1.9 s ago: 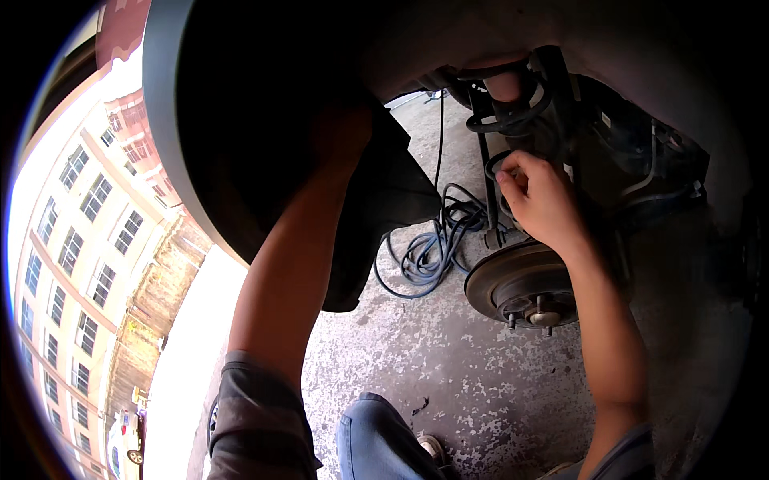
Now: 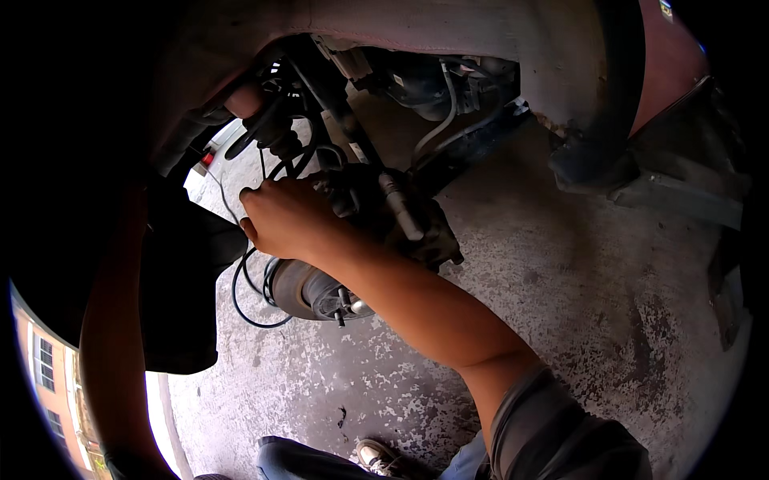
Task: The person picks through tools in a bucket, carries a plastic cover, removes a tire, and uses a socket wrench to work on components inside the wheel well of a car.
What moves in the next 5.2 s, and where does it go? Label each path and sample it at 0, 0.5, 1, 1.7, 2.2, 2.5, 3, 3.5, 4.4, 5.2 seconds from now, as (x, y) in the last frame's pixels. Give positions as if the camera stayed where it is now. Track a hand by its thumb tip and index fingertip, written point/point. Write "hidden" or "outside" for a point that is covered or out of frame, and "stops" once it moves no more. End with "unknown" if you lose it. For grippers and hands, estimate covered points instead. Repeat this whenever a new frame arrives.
left hand: (130, 161)/(143, 165) (125, 163)/(137, 166) (126, 163)/(137, 166) (137, 171)/(140, 178) (134, 175)/(135, 181) (133, 165)/(141, 169) (129, 165)/(129, 170) (127, 164)/(133, 180) (135, 160)/(143, 161) (129, 166)/(132, 169)

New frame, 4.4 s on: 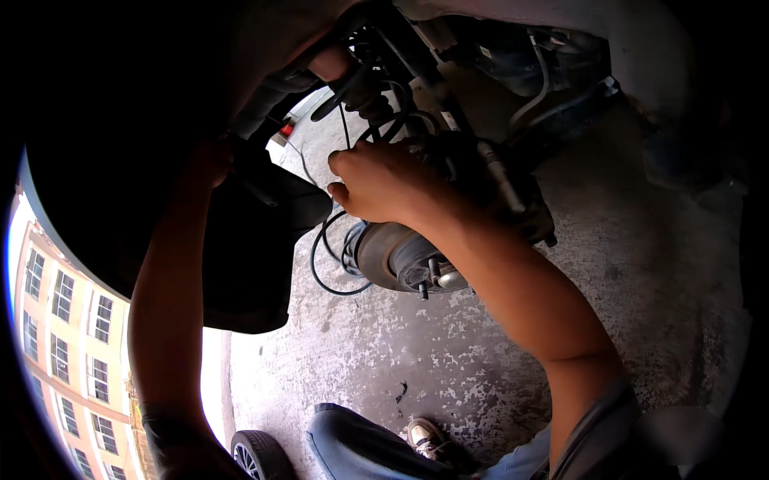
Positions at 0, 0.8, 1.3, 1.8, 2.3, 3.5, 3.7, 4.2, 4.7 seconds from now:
ratchet socket wrench with black grip: (250, 185) hidden hidden hidden hidden hidden (255, 169) hidden hidden
left hand: (213, 128)/(222, 129) (207, 134)/(210, 137) (202, 147)/(194, 131) (203, 151)/(194, 140) (207, 141)/(215, 144) (211, 135)/(219, 135) (204, 131)/(215, 130) (218, 141)/(208, 148) (217, 133)/(220, 142)

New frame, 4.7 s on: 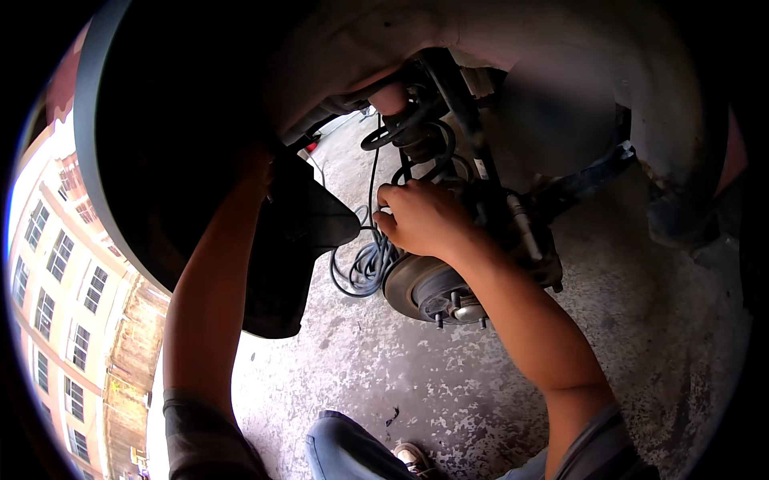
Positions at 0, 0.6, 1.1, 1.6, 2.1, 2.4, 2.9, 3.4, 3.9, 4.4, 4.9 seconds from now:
ratchet socket wrench with black grip: hidden hidden hidden hidden hidden hidden (316, 251) (375, 363) (381, 354) stops
left hand: (250, 138)/(251, 148) (254, 146)/(246, 141) (251, 147)/(245, 148) (260, 145)/(252, 142) (249, 143)/(236, 128) (252, 146)/(241, 129) (249, 184)/(270, 190) (347, 308)/(357, 309) (347, 297)/(357, 298) (353, 293)/(363, 294) (357, 288)/(365, 292)
right hand: (380, 216)/(389, 208) (378, 216)/(389, 209) (378, 218)/(387, 210) (378, 215)/(390, 209) (374, 219)/(385, 210) (382, 215)/(393, 207) (378, 180)/(382, 128) (362, 145)/(392, 83) (378, 120)/(380, 90) (387, 115)/(376, 85) (394, 116)/(378, 89)

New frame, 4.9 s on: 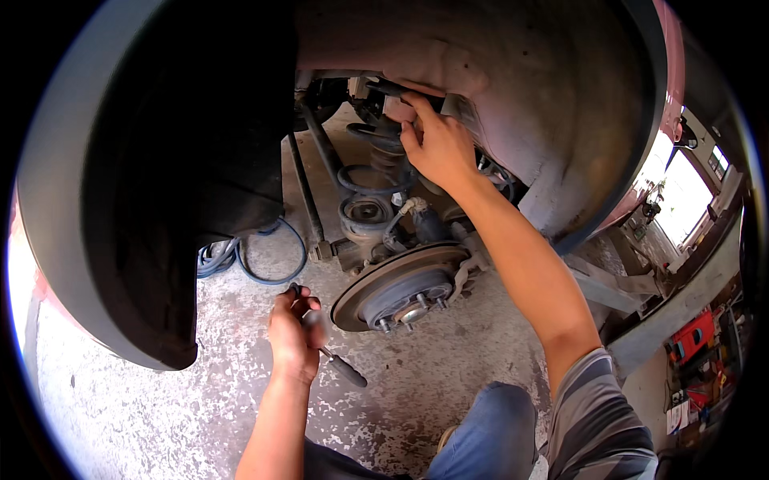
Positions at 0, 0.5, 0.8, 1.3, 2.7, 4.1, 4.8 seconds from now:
ratchet socket wrench with black grip: (335, 361) (335, 359) (339, 359) (339, 359) (327, 364) (289, 394) hidden
left hand: (288, 290)/(302, 295) (290, 291)/(307, 294) (292, 290)/(308, 292) (290, 290)/(309, 288) (289, 294)/(304, 296) (232, 335)/(233, 325) (140, 444)/(142, 419)
right hand: (408, 128)/(409, 99) (395, 130)/(401, 96) (389, 132)/(388, 110) (428, 132)/(412, 103) (272, 92)/(280, 98) (262, 120)/(280, 102) (113, 420)/(108, 233)

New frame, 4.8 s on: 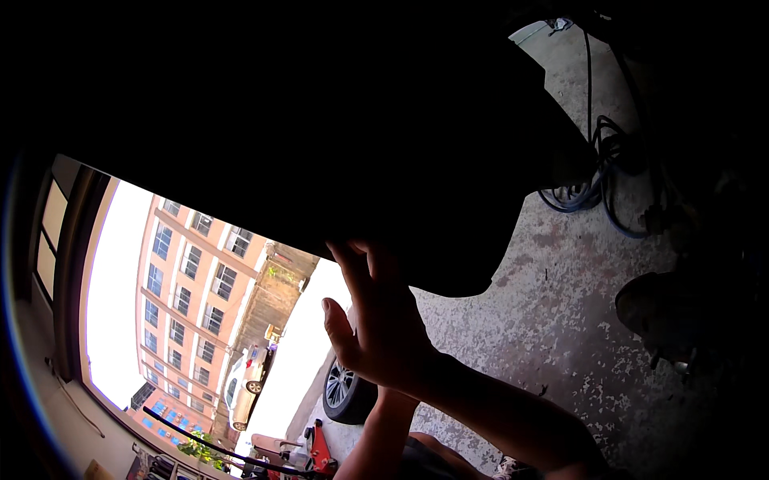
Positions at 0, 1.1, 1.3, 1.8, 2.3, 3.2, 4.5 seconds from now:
ratchet socket wrench with black grip: hidden (400, 363) (414, 359) (394, 361) (408, 354) (401, 352) outside
black plastic wheel arch trim: hidden (267, 72) (316, 123) (355, 157) (371, 124) (413, 82) hidden
left hand: (384, 326)/(399, 315) (437, 281)/(439, 248) (462, 301)/(465, 292) (449, 297)/(453, 275) (466, 277)/(457, 268) (464, 275)/(452, 272) (607, 365)/(626, 343)
right hand: (321, 307)/(331, 234) (204, 154)/(231, 142) (289, 223)/(326, 197) (386, 248)/(419, 228) (387, 250)/(410, 241) (391, 248)/(411, 239) unknown

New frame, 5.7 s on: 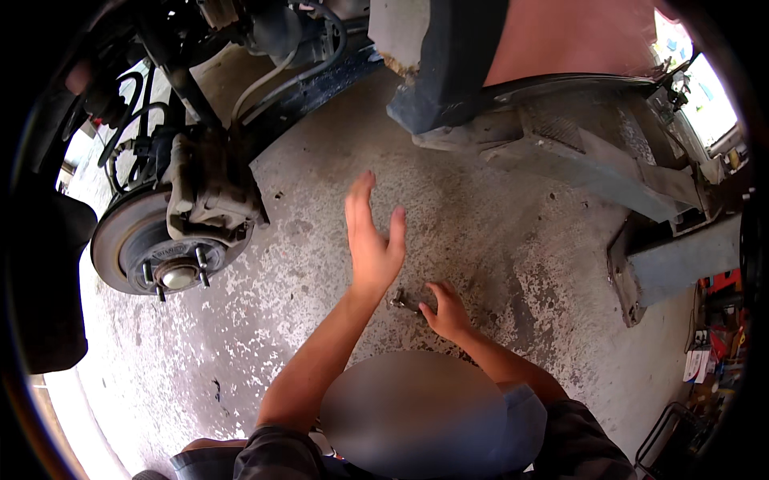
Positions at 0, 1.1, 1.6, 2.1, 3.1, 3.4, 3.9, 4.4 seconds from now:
left hand: (395, 213)/(373, 185) (533, 107)/(500, 88) (637, 235)/(620, 201) (638, 249)/(612, 224) unknown
right hand: (424, 301)/(429, 284) (512, 21)/outside unknown

